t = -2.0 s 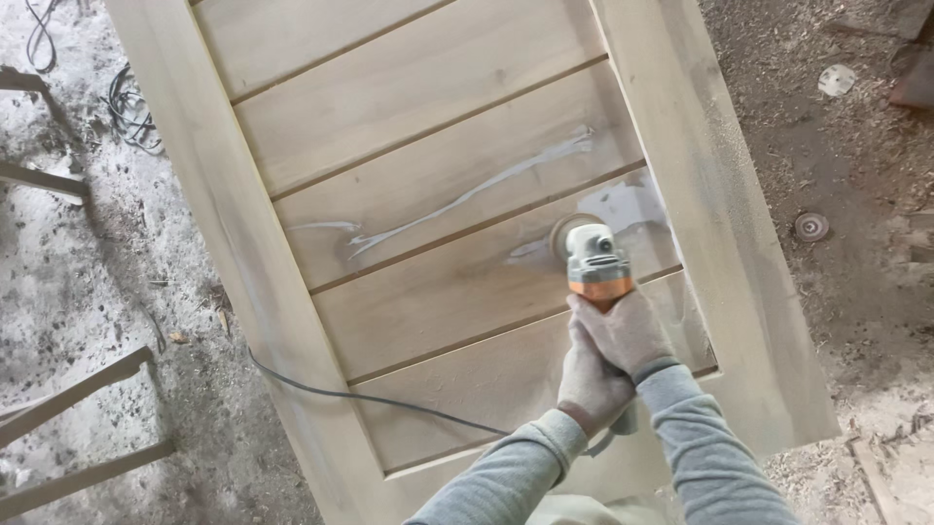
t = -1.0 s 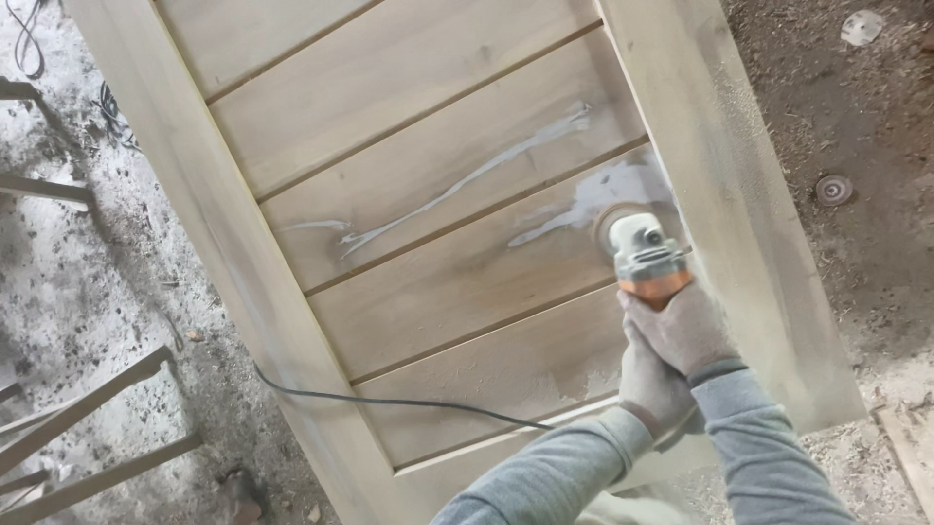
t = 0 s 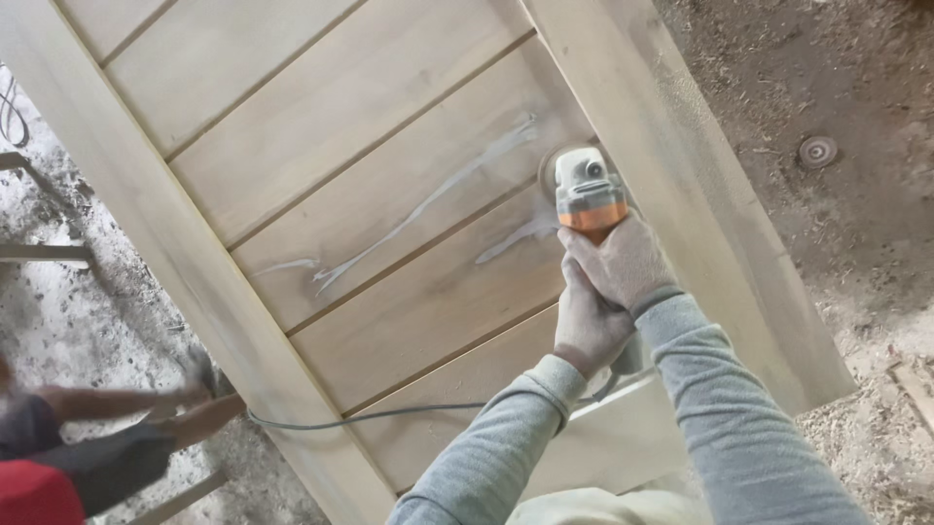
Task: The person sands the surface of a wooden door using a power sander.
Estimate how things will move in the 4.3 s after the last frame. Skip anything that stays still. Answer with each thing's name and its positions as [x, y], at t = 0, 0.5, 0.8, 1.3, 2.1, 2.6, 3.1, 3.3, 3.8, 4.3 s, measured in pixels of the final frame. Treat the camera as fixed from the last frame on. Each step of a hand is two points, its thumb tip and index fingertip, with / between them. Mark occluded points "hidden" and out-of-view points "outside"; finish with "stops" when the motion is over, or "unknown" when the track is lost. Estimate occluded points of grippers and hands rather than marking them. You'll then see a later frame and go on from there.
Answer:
orange and grey corded power sander: [591, 207] [545, 233] [487, 270] [573, 217] [526, 225] [472, 263] [613, 245] [621, 272] [582, 193] [633, 258]
left hand: [659, 295]/[585, 246] [621, 308]/[554, 274] [581, 325]/[516, 299] [661, 290]/[613, 264] [600, 289]/[531, 260] [541, 296]/[532, 286] [682, 322]/[608, 280] [681, 353]/[606, 299] [645, 281]/[580, 236] [681, 351]/[613, 292]
right hand: [565, 235]/[593, 226] [525, 263]/[561, 250] [482, 305]/[516, 279] [553, 248]/[586, 226] [511, 255]/[543, 238] [467, 293]/[501, 262] [590, 273]/[619, 255] [595, 300]/[635, 287] [558, 223]/[602, 207] [602, 281]/[632, 275]

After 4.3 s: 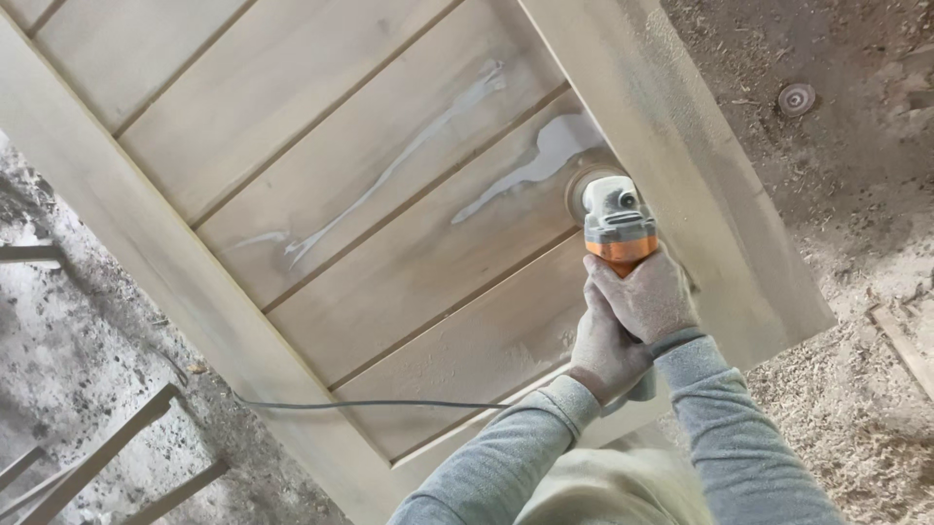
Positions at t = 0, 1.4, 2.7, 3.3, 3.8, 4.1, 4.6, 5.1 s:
orange and grey corded power sander: [620, 236] [555, 255] [420, 296] [588, 215] [510, 186] [440, 220] [400, 255] [564, 158]
left hand: [674, 330]/[601, 272] [647, 333]/[591, 292] [521, 338]/[489, 318] [649, 299]/[570, 252] [575, 268]/[507, 228] [510, 285]/[446, 258] [466, 288]/[475, 272] [635, 242]/[560, 204]
right hand: [589, 262]/[621, 253] [537, 291]/[568, 268] [410, 331]/[445, 299] [562, 245]/[590, 230] [490, 223]/[520, 206] [424, 254]/[459, 234] [391, 289]/[423, 259] [544, 196]/[577, 185]

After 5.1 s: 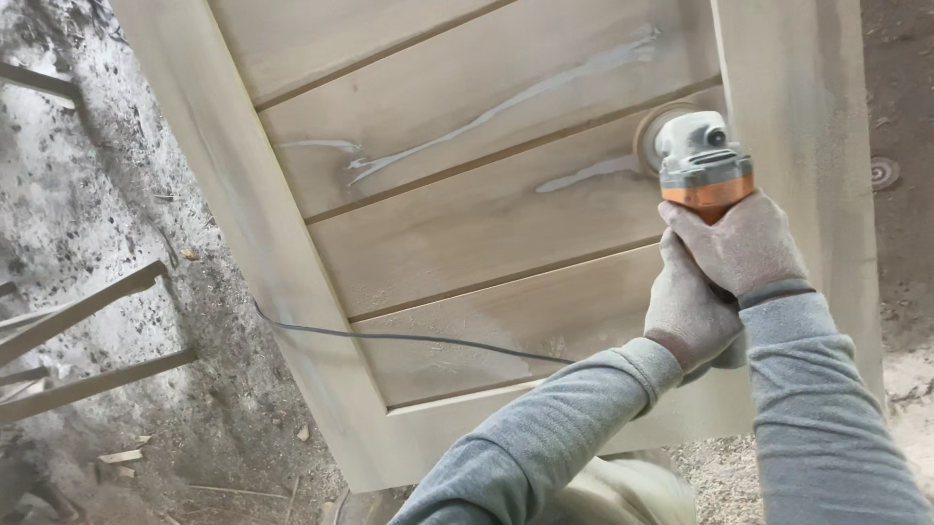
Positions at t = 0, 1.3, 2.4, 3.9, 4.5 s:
orange and grey corded power sander: [706, 179] [320, 263] [496, 237] [349, 346] [483, 323]
left hand: [776, 292]/[679, 226] [377, 331]/[339, 297] [512, 343]/[481, 279] [397, 413]/[371, 372] [539, 408]/[494, 350]
right hand: [669, 214]/[699, 210] [300, 295]/[340, 271] [470, 258]/[499, 253] [328, 375]/[363, 352] [459, 354]/[502, 333]

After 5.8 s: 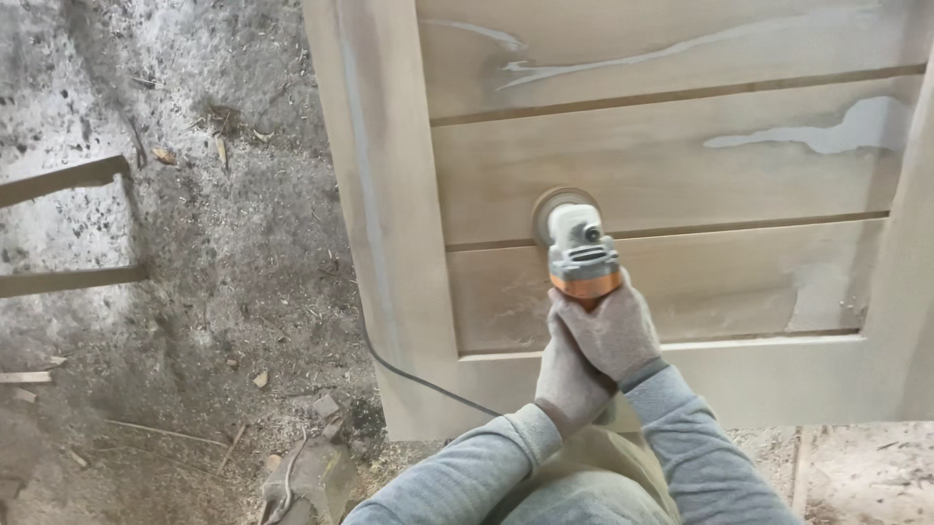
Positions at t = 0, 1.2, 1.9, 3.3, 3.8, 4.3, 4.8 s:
orange and grey corded power sander: [584, 270] [566, 241] [625, 255] [883, 247] [703, 243] [521, 220] [569, 218]
left hand: [629, 357]/[563, 299] [615, 330]/[571, 289] [697, 345]/[653, 292] [891, 364]/[812, 288] [738, 353]/[671, 285] [587, 309]/[528, 266] [641, 308]/[619, 276]
right hand: [553, 296]/[588, 276] [537, 273]/[574, 253] [597, 285]/[632, 262] [838, 257]/[852, 245] [663, 263]/[683, 264] [493, 249]/[534, 231] [544, 247]/[584, 229]

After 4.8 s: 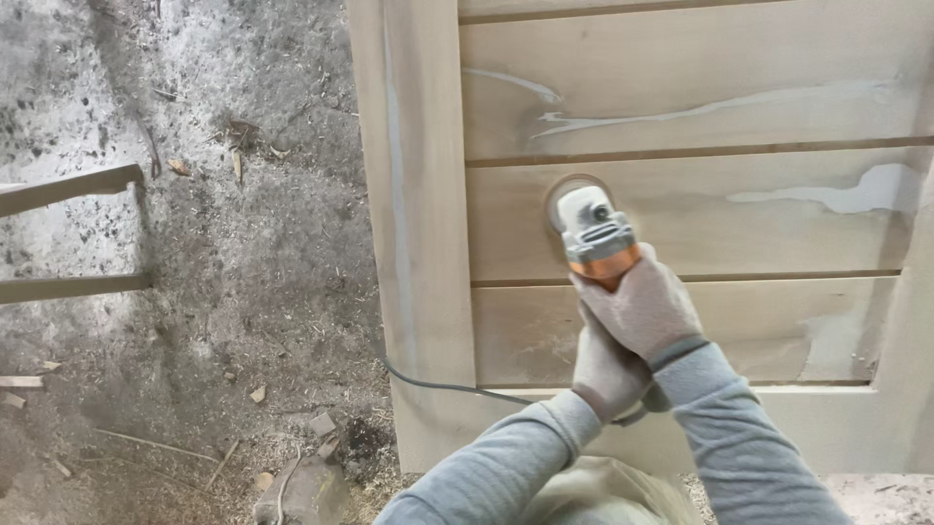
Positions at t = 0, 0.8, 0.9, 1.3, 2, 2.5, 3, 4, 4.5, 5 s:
orange and grey corded power sander: [601, 251] [811, 254] [777, 244] [579, 242] [693, 275] [541, 226] [624, 237] [635, 230] [688, 248] [586, 187]
left hand: [667, 345]/[645, 310] [795, 370]/[745, 284] [769, 363]/[721, 280] [621, 342]/[564, 288] [725, 381]/[657, 317] [582, 319]/[531, 272] [692, 333]/[649, 285] [694, 329]/[627, 281] [739, 352]/[710, 309] [623, 297]/[564, 239]
right hand: [577, 278]/[615, 263] [762, 260]/[776, 256] [731, 255]/[742, 251] [545, 265]/[582, 253] [651, 297]/[676, 288] [510, 253]/[552, 238] [601, 263]/[641, 247] [609, 253]/[645, 240] [653, 275]/[669, 256] [556, 222]/[582, 208]

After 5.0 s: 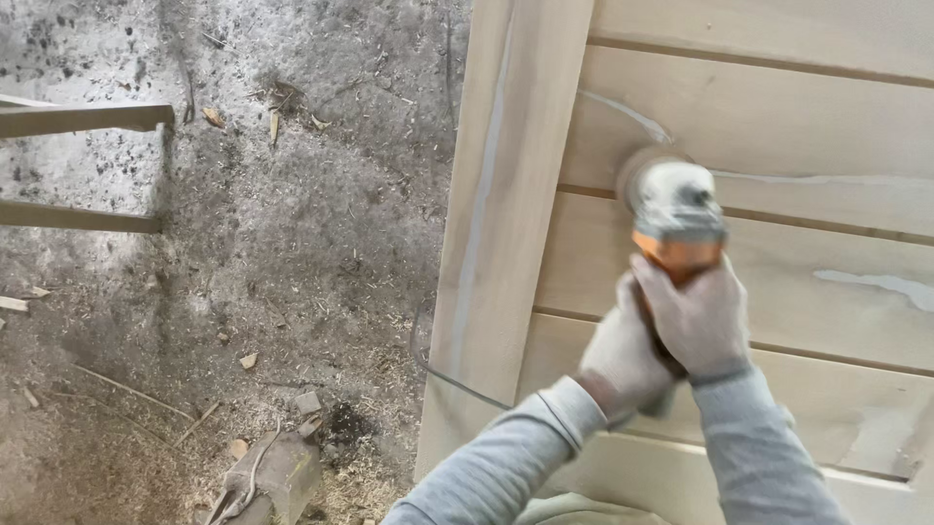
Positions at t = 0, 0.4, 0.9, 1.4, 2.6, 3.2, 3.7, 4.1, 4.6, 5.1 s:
orange and grey corded power sander: [679, 233] [610, 217] [770, 312] outside [819, 351] outside [879, 384] [703, 336] [599, 342] [615, 402]
left hand: [699, 353]/[638, 279] [653, 333]/[601, 273] [819, 421]/[780, 362] outside [857, 477]/[835, 425] outside [918, 513]/[834, 415] [728, 452]/[670, 372] [621, 448]/[581, 380] [650, 508]/[625, 443]
right hand: [643, 264]/[668, 253] [577, 251]/[620, 239] [762, 334]/[802, 323] outside [810, 385]/[831, 379] outside [838, 400]/[863, 401] [667, 357]/[703, 349] [566, 363]/[607, 354] [586, 428]/[622, 411]

